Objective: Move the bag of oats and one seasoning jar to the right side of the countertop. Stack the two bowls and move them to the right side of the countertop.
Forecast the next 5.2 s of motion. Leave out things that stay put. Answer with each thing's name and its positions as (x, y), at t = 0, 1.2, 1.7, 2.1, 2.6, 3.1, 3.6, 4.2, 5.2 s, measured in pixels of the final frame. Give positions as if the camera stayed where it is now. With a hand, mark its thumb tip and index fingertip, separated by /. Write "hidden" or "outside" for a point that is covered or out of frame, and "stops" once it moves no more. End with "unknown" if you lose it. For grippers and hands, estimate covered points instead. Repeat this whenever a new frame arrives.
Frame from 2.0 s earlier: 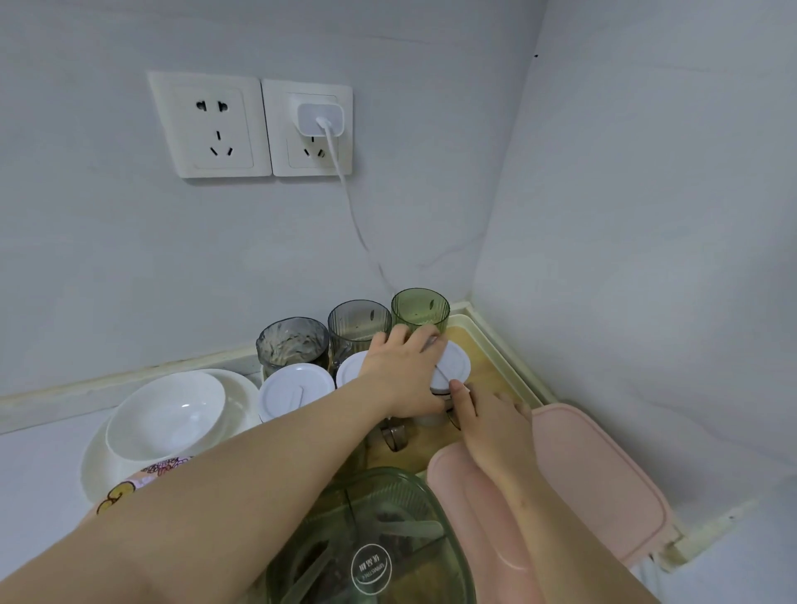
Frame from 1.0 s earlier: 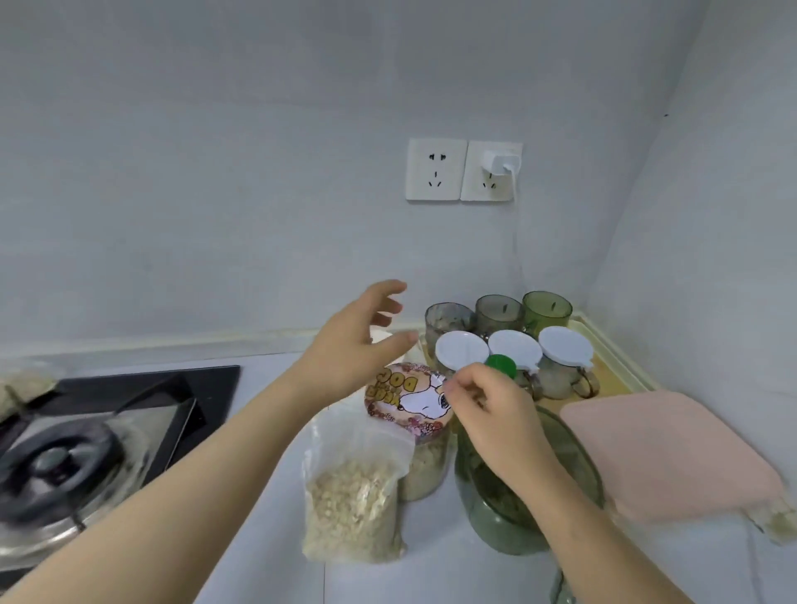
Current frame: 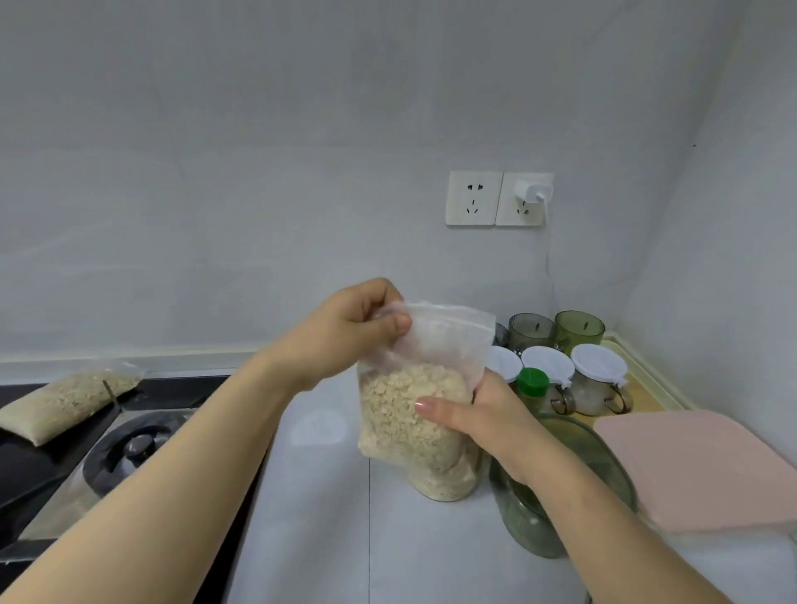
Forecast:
small clear bag of oats: (420, 392) (662, 331) (625, 335) (628, 339) (625, 330) (625, 330) hidden hidden hidden
left hand: (407, 319)/(402, 327) (603, 306)/(603, 295) (602, 342)/(605, 328) (604, 346)/(605, 325) (575, 288)/(579, 279) (267, 335)/(277, 322) outside unknown
right hand: (411, 404)/(412, 374) (679, 305)/(665, 314) (647, 323)/(634, 329) (653, 338)/(643, 335) (629, 287)/(623, 295) (316, 334)/(308, 331) outside outside outside

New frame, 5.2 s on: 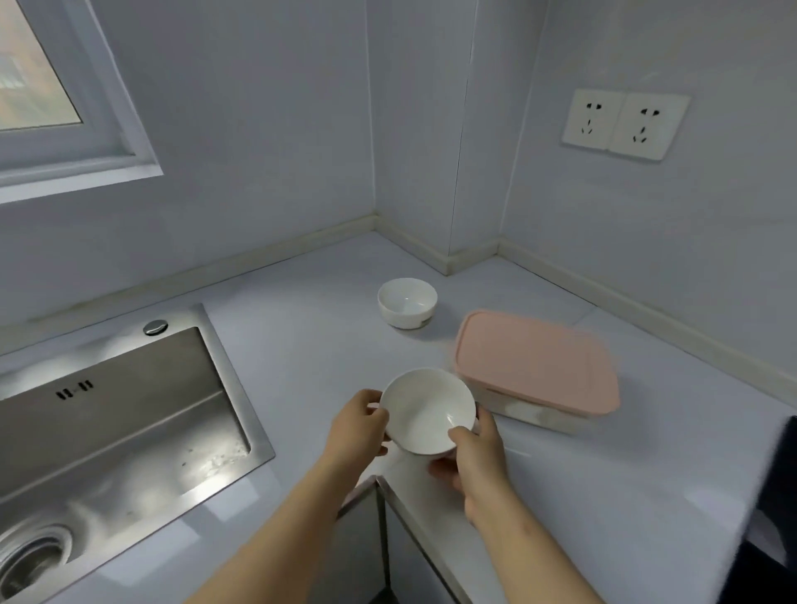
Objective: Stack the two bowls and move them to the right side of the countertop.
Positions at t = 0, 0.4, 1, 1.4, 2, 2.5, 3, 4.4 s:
white bowl with orange pattern: (427, 412) (360, 379) (350, 357) (341, 333) (340, 335) (340, 352) (342, 354) (338, 414)
small white bowl: (407, 303) (407, 303) (407, 303) (406, 300) (348, 275) (337, 316) (338, 317) (345, 367)
left hand: (377, 413)/(389, 397) (314, 374)/(325, 361) (309, 342)/(318, 337) (305, 318)/(312, 314) (291, 302)/(296, 302) (304, 300)/(309, 302) (307, 309)/(311, 303) (321, 346)/(331, 333)
right hand: (452, 434)/(455, 398) (377, 387)/(371, 364) (411, 318)/(412, 320) (415, 311)/(424, 305) (375, 282)/(371, 275) (367, 310)/(358, 305) (368, 309)/(353, 313) (367, 385)/(378, 365)

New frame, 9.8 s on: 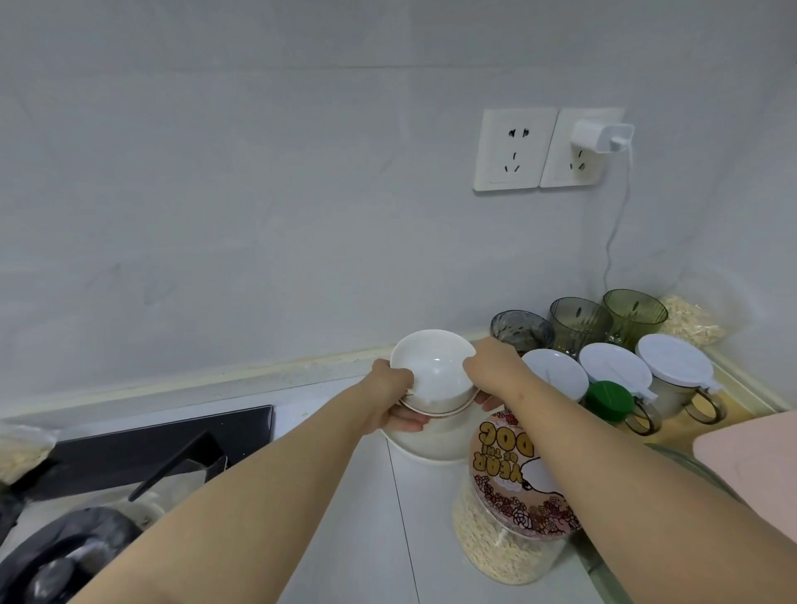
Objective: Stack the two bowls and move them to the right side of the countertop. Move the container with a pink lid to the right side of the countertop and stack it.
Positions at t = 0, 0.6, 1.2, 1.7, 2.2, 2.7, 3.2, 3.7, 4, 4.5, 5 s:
white bowl with orange pattern: (436, 412) hidden hidden hidden hidden hidden hidden hidden hidden (413, 398) (413, 398)
left hand: (409, 383)/(404, 372) (222, 387)/(236, 389) unknown
right hand: (477, 362)/(467, 357) (299, 382)/(277, 373) unknown

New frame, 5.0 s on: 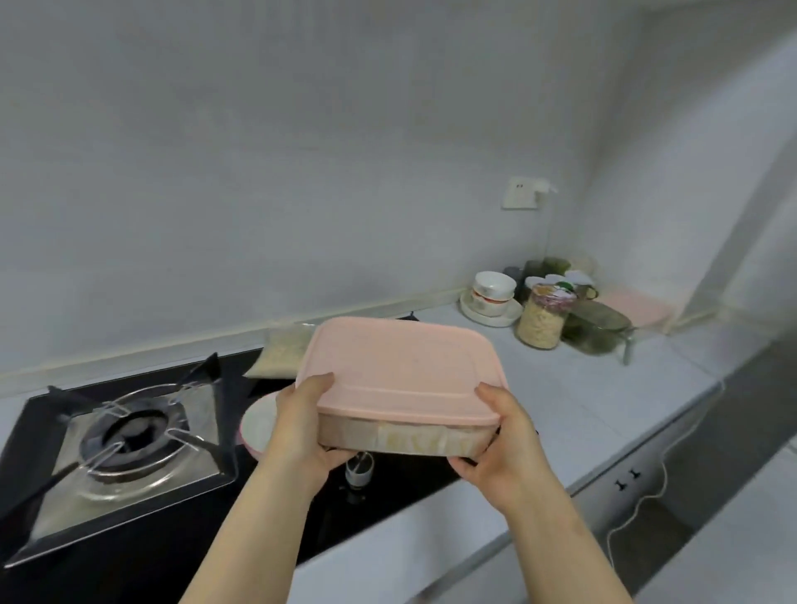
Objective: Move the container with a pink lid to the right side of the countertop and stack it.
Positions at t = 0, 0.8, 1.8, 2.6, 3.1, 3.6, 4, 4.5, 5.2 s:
container with pink lid: (402, 384) (634, 309) (657, 280) stops
left hand: (337, 379)/(325, 374) (588, 300)/(572, 300) (642, 275)/(625, 281) (639, 289)/(616, 291) (636, 287)/(617, 274) (636, 290)/(615, 276) (640, 288)/(618, 275) (635, 290)/(621, 274) (592, 233)/(601, 230)
right hand: (471, 390)/(468, 381) (694, 310)/(680, 308) (689, 271)/(677, 285) (686, 301)/(680, 308) (670, 297)/(671, 293) (659, 299)/(655, 306) (659, 298)/(657, 313) (660, 296)/(652, 304) (616, 243)/(620, 238)

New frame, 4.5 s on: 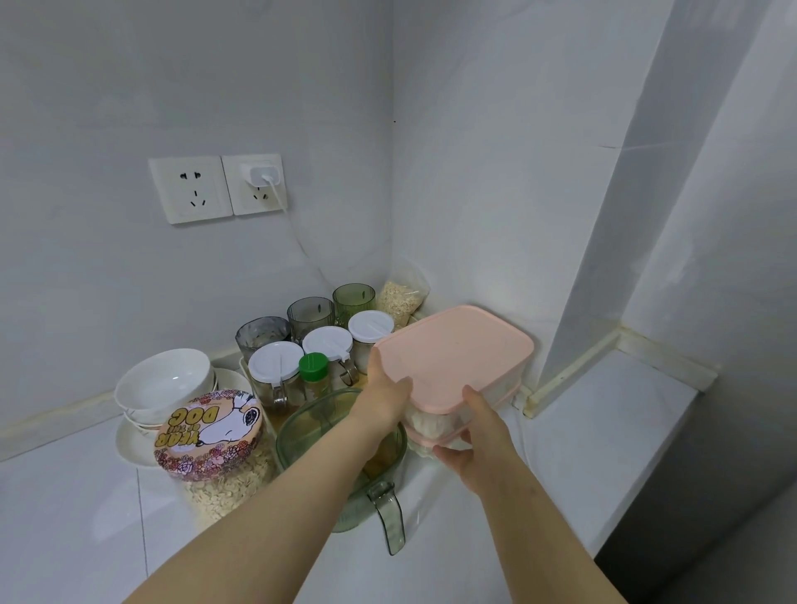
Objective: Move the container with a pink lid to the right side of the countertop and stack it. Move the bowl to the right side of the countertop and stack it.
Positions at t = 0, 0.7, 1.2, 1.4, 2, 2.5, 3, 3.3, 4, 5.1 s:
red-rimmed bowl: hidden hidden hidden hidden hidden hidden hidden outside (56, 349) (158, 368)
left hand: (406, 380)/(393, 340) (123, 328)/(137, 321) outside unknown
right hand: (456, 387)/(459, 391) (234, 335)/(222, 329) outside outside unknown

